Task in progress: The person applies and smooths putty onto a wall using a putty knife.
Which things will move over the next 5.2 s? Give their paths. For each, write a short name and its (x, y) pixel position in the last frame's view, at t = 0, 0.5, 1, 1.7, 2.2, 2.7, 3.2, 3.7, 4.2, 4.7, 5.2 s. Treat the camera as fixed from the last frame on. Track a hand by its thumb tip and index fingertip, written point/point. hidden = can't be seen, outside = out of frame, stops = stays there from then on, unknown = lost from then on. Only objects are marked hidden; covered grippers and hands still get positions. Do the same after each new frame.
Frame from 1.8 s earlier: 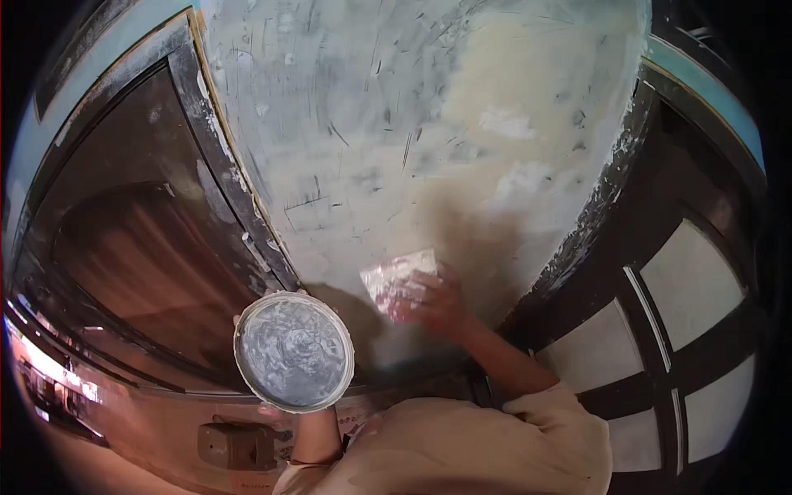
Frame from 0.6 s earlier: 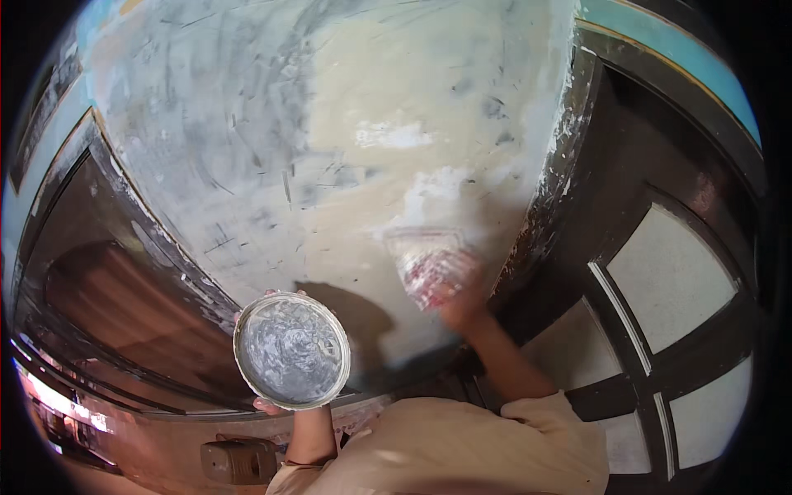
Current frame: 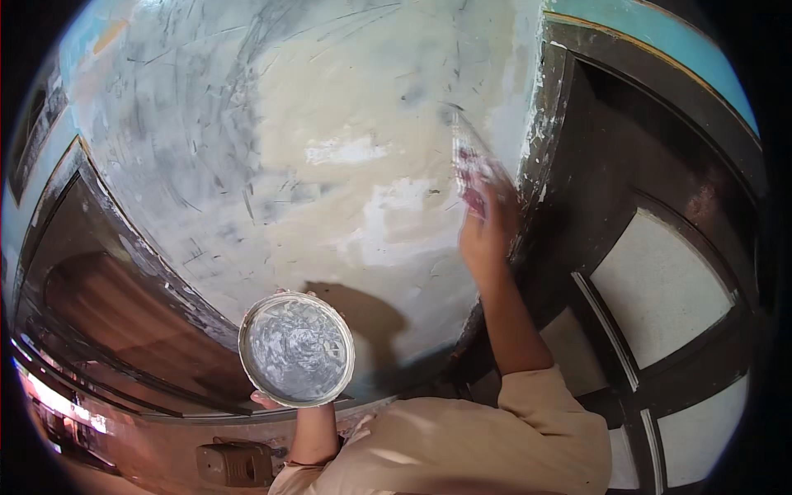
round putty-smeared lid: hidden hidden hidden hidden hidden hidden (230, 372) (226, 375) (229, 381) (247, 377) (257, 380)
red putty knife: (473, 167) (495, 141) (480, 138) (479, 81) outside outside (250, 65) (246, 224) (258, 253) (279, 173) (308, 147)
right hand: (477, 197)/(473, 172) (490, 179)/(487, 153) (476, 173)/(466, 154) (492, 125)/(480, 93) (478, 24)/outside (371, 32)/outside (271, 113)/(233, 97) (277, 258)/(246, 262) (292, 276)/(270, 282) (308, 204)/(289, 197) (335, 194)/(311, 179)

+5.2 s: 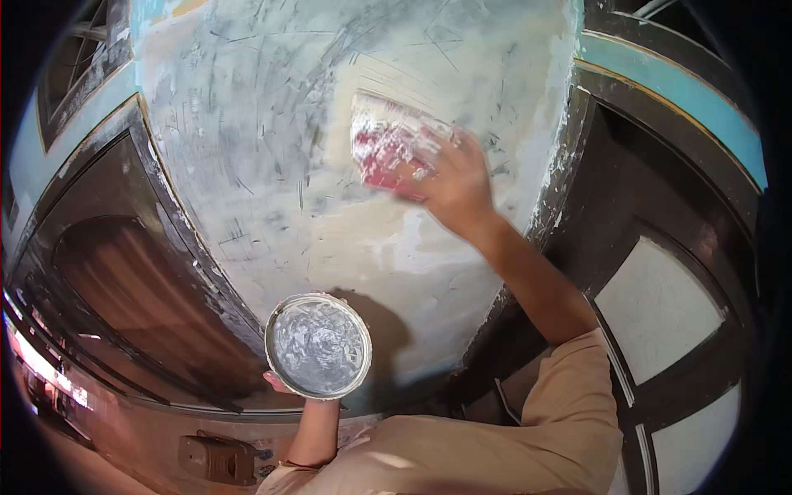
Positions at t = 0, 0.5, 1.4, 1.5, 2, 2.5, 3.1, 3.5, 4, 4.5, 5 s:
round putty-smeared lid: (305, 348) (318, 350) (322, 361) (322, 363) (328, 356) (322, 348) (295, 355) (255, 365) (255, 353) (264, 348) (286, 351)
red putty knife: (397, 144) (446, 79) (457, 61) (547, 14) outside outside outside (294, 235) (347, 183) (399, 112) (401, 188)
right hand: (413, 184)/(397, 169) (457, 115)/(447, 98) (476, 102)/(467, 78) (527, 39)/(523, 12) (520, 25)/(513, 4) (458, 28)/(450, 14) (371, 29)/(362, 5) (326, 249)/(312, 248) (371, 212)/(352, 213) (424, 153)/(399, 126) (426, 216)/(409, 205)

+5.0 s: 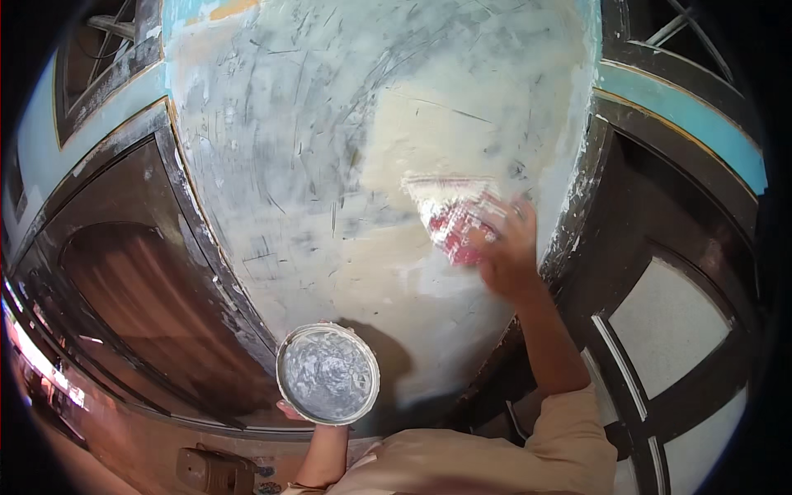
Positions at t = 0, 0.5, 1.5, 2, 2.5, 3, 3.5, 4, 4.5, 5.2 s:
round putty-smeared lid: (328, 374) (353, 373) (355, 368) (347, 372) (374, 366) (388, 373) (394, 371) (401, 369) (410, 367) (417, 361)
red putty knife: (453, 217) (459, 225) (480, 175) (458, 240) (471, 203) (484, 160) (461, 271) (475, 278) (457, 311) (507, 291)
left hand: (277, 418)/(302, 343) (302, 409)/(327, 337) (303, 397)/(321, 330) (292, 403)/(321, 334) (321, 395)/(350, 324) (333, 407)/(359, 330) unknown
right hand: (474, 243)/(461, 233) (482, 253)/(462, 244) (491, 206)/(482, 191) (467, 253)/(456, 252) (483, 229)/(469, 222) (495, 193)/(484, 173) (478, 290)/(466, 284) (484, 300)/(478, 288) (467, 330)/(462, 319) (510, 307)/(510, 295)

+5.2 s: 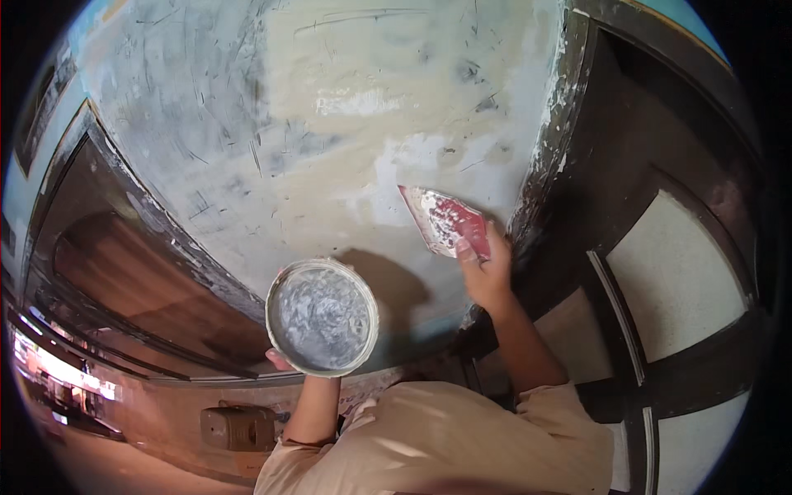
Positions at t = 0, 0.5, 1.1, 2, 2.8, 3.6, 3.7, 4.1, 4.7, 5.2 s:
round putty-smeared lid: (322, 317) (328, 308) (337, 295) (155, 340) (130, 346) (136, 342) (136, 341) (142, 339) (138, 353) (147, 348)
red putty knife: (445, 224) (404, 256) (386, 244) (85, 207) (67, 168) (76, 214) (71, 215) (34, 131) hidden (33, 134)
right hand: (450, 246)/(451, 230) (424, 257)/(417, 224) (410, 246)/(403, 221) (103, 226)/(91, 228) (80, 176)/(71, 185) (83, 218)/(74, 221) (78, 216)/(66, 218) unknown

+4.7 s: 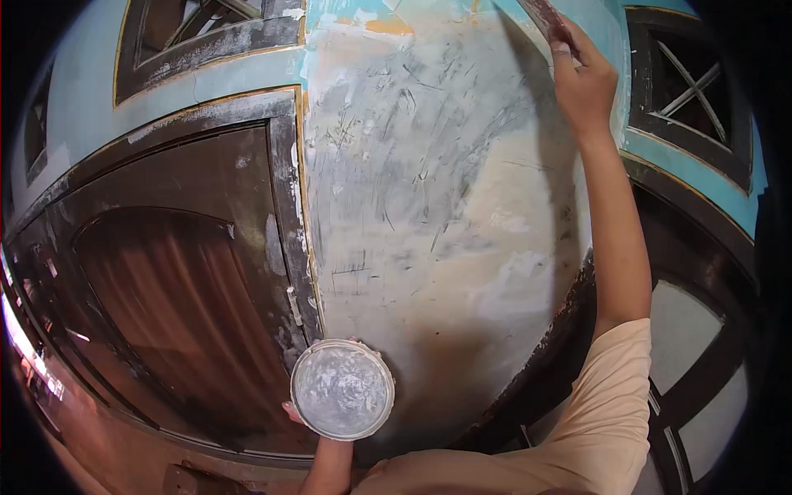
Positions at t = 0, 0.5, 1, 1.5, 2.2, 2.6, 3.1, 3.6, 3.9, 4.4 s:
round putty-smeared lid: (343, 390) (365, 383) (369, 381) (358, 387) (349, 403) (357, 404) (362, 415) (378, 406) (396, 399) (408, 395)
red putty knife: (546, 20) (454, 98) (443, 6) (416, 0) outside (342, 39) (382, 115) (471, 236) (447, 316) (468, 299)
left hand: (282, 406)/(321, 343) (299, 400)/(347, 338) (306, 398)/(358, 338) (295, 405)/(340, 343) (289, 417)/(335, 356) (294, 421)/(346, 360) (300, 433)/(347, 373) (319, 422)/(365, 365) (340, 414)/(382, 358) (354, 412)/(400, 356)
right hand: (543, 39)/(540, 19) (491, 125)/(478, 107) (462, 30)/(447, 4) outside (402, 11)/outside (388, 33)/(358, 16) (419, 137)/(398, 125) (481, 267)/(472, 258) (468, 317)/(463, 312) (490, 309)/(483, 299)

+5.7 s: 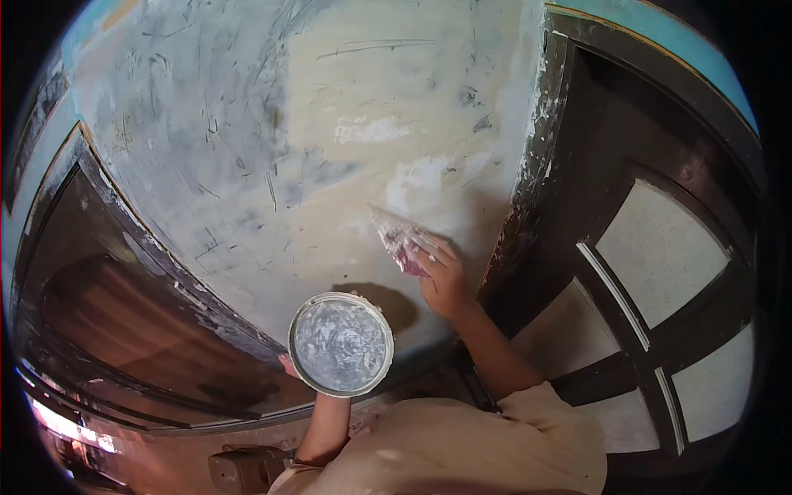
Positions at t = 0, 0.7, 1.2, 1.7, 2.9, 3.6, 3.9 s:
round putty-smeared lid: (340, 344) (417, 320) (434, 303) (451, 287) (454, 289) (438, 321) (430, 331)
red putty knife: (402, 241) (510, 160) (502, 183) (511, 176) (497, 189) (519, 174) (501, 95)
left hand: (275, 360)/(333, 295) (347, 332)/(399, 269) unknown
right hand: (429, 259)/(418, 238) (512, 194)/(516, 168) (512, 211)/(510, 183) (518, 198)/(507, 185) (507, 208)/(497, 204) (525, 180)/(530, 163) (521, 97)/(516, 79)

